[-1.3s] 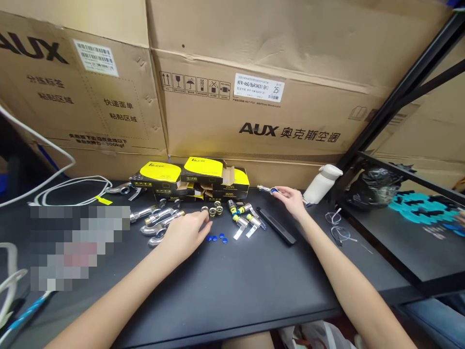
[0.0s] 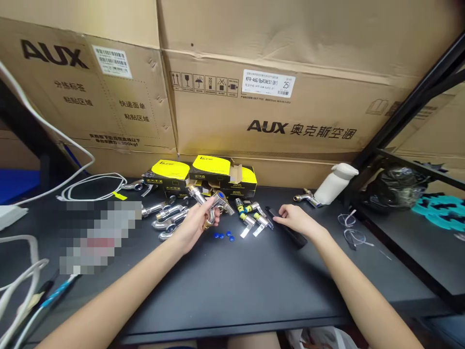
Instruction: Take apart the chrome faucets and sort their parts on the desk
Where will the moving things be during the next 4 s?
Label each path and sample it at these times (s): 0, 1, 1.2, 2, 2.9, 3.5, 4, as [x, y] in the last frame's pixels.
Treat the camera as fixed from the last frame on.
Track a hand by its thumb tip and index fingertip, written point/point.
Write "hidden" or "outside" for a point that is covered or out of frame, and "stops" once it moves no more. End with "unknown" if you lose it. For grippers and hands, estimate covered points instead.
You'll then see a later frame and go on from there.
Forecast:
black utility knife: [289, 230] [259, 239] [258, 236] [256, 241] [257, 245] [290, 214] [294, 219]
chrome faucet handle with cartridge: [223, 203] [232, 220] [231, 220] [230, 221] [221, 226] [217, 208] [215, 203]
small blue cap: [221, 196] [234, 215] [231, 214] [231, 215] hidden hidden hidden
left hand: [215, 199]/[219, 205] [225, 217]/[229, 215] [225, 216]/[228, 214] [223, 216]/[225, 213] [221, 219]/[217, 221] [212, 202]/[213, 211] [208, 198]/[211, 206]
right hand: [275, 219]/[280, 218] [245, 241]/[246, 216] [250, 232]/[245, 219] [250, 228]/[246, 242] [247, 230]/[240, 241] [280, 199]/[281, 206] [274, 214]/[274, 213]

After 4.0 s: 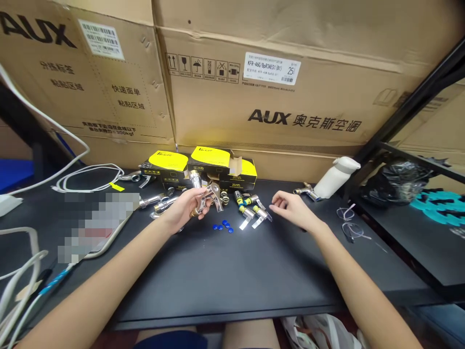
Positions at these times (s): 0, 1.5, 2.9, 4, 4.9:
chrome faucet body: [200, 194] [222, 212] [235, 216] [217, 192] [178, 173]
brass faucet nozzle: hidden hidden [254, 219] [239, 268] hidden
chrome faucet handle with cartridge: [214, 195] [233, 198] [233, 199] [212, 180] [169, 160]
left hand: [207, 189]/[210, 198] [231, 211]/[224, 211] [239, 218]/[241, 212] [226, 201]/[225, 204] [191, 179]/[190, 179]
right hand: [273, 206]/[273, 205] [240, 227]/[235, 227] [247, 221]/[250, 215] [237, 245]/[237, 228] [240, 233]/[238, 231]

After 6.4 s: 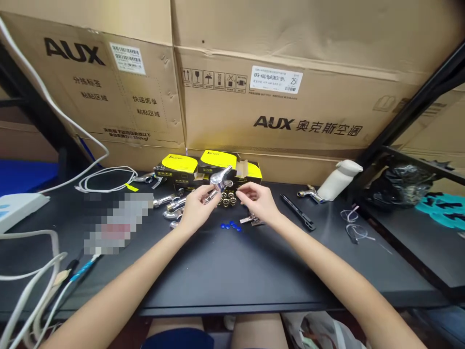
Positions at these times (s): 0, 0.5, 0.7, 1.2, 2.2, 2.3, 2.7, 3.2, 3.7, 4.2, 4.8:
chrome faucet body: [218, 180] [235, 205] [240, 217] [227, 201] [210, 215] [211, 224] [204, 225] [204, 223] [193, 221] [182, 219] [182, 219]
chrome faucet body: [310, 194] [310, 194] [310, 194] [310, 194] [310, 194] [310, 194] [310, 194] [310, 194] [308, 193] [291, 174] [242, 223]
chrome faucet handle with cartridge: [227, 178] [248, 204] [250, 211] [240, 208] [266, 195] [270, 200] [280, 224] [276, 223] stops
left hand: [222, 195]/[223, 190] [232, 213]/[241, 206] [238, 221]/[245, 209] [228, 197]/[229, 211] [211, 219]/[204, 224] [211, 227]/[204, 231] [208, 224]/[202, 227] [214, 213]/[205, 214] [222, 205]/[217, 208] [229, 198]/[230, 202] [248, 231]/[252, 203]
right hand: [239, 194]/[239, 193] [250, 202]/[246, 205] [248, 205]/[243, 213] [251, 219]/[238, 216] [262, 197]/[259, 195] [263, 201]/[265, 200] [274, 216]/[277, 219] [284, 198]/[282, 203] [309, 198]/[314, 196] [295, 183]/[295, 174] [253, 222]/[248, 208]

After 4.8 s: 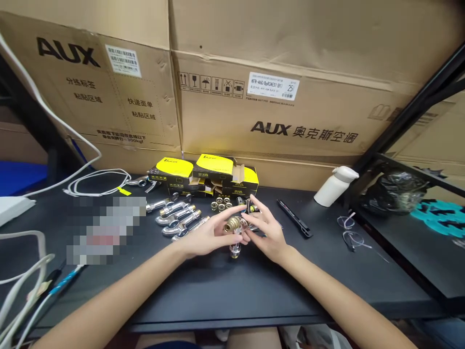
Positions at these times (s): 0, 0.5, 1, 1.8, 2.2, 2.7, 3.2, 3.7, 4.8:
chrome faucet body: [235, 233] [232, 214] [229, 210] [223, 209] stops
black utility knife: [294, 218] [294, 218] [294, 218] [280, 217] [259, 236] [261, 242] [262, 243] [262, 249] [261, 249]
small blue cap: hidden hidden hidden [232, 212] [239, 217] [238, 217] [239, 219] [236, 222] [233, 224]
left hand: [242, 240]/[247, 209] [238, 225]/[217, 189] [227, 205]/[230, 206] [227, 209]/[235, 204] [232, 213]/[235, 205] [232, 215]/[235, 205] [232, 216]/[234, 203] [230, 218]/[233, 204] [228, 217]/[231, 207]
right hand: [248, 230]/[242, 215] [247, 222]/[246, 222] [239, 237]/[237, 227] [270, 206]/[273, 194] [252, 231]/[245, 214] [251, 231]/[245, 215] [251, 230]/[244, 214] [247, 232]/[240, 218] [245, 233]/[238, 220]

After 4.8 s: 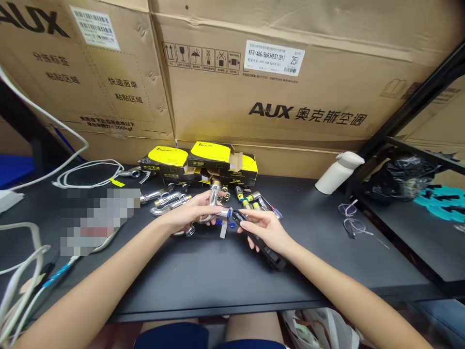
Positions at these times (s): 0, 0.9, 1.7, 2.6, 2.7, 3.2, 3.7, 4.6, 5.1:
chrome faucet body: [214, 202] [213, 200] [212, 200] [214, 200] [213, 200] [212, 202] [219, 209] [189, 180] [192, 182]
black utility knife: [259, 239] [258, 231] [262, 238] [256, 231] [255, 231] [260, 238] [257, 236] [271, 224] [299, 209]
small blue cap: [230, 214] [234, 211] [230, 212] [235, 213] [234, 212] [230, 214] [226, 222] [218, 238] [218, 238]
left hand: [224, 208]/[227, 197] [225, 209]/[227, 194] [223, 207]/[226, 196] [225, 213]/[226, 205] [224, 212]/[226, 204] [223, 211]/[226, 200] [227, 220]/[231, 207] [201, 179]/[200, 173] [203, 181]/[203, 174]
right hand: [242, 224]/[235, 210] [244, 223]/[239, 208] [244, 223]/[236, 209] [243, 225]/[239, 209] [243, 224]/[237, 208] [244, 219]/[241, 210] [237, 222]/[238, 221] [253, 201]/[256, 210] [281, 191]/[285, 193]

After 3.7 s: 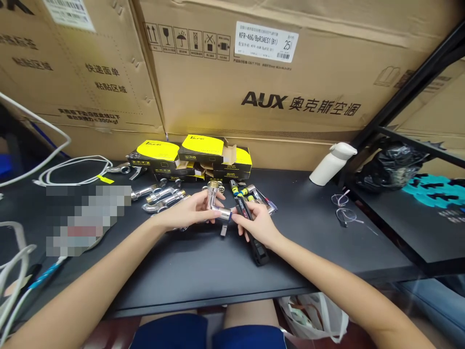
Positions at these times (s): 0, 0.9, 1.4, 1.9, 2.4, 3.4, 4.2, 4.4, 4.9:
chrome faucet body: [212, 204] [179, 175] [183, 177] [183, 177] [191, 182] [211, 189] [219, 193] stops
black utility knife: [250, 229] [265, 216] [293, 200] [294, 204] stops
small blue cap: [220, 216] [212, 232] [212, 232] [216, 224] [219, 216] hidden hidden hidden hidden
brass faucet nozzle: hidden hidden hidden hidden hidden [230, 198] [239, 199] stops
left hand: [221, 214]/[224, 201] [192, 173]/[191, 167] [194, 175]/[194, 168] [196, 177]/[196, 169] [203, 183]/[204, 176] [211, 187]/[216, 178] [220, 195]/[223, 185] stops
right hand: [231, 215]/[231, 215] [247, 194]/[250, 203] [276, 183]/[279, 186] [214, 233]/[211, 237] [223, 217]/[222, 221] [227, 204]/[230, 201] [232, 205]/[240, 198] [237, 196]/[233, 198] [233, 200]/[235, 195]

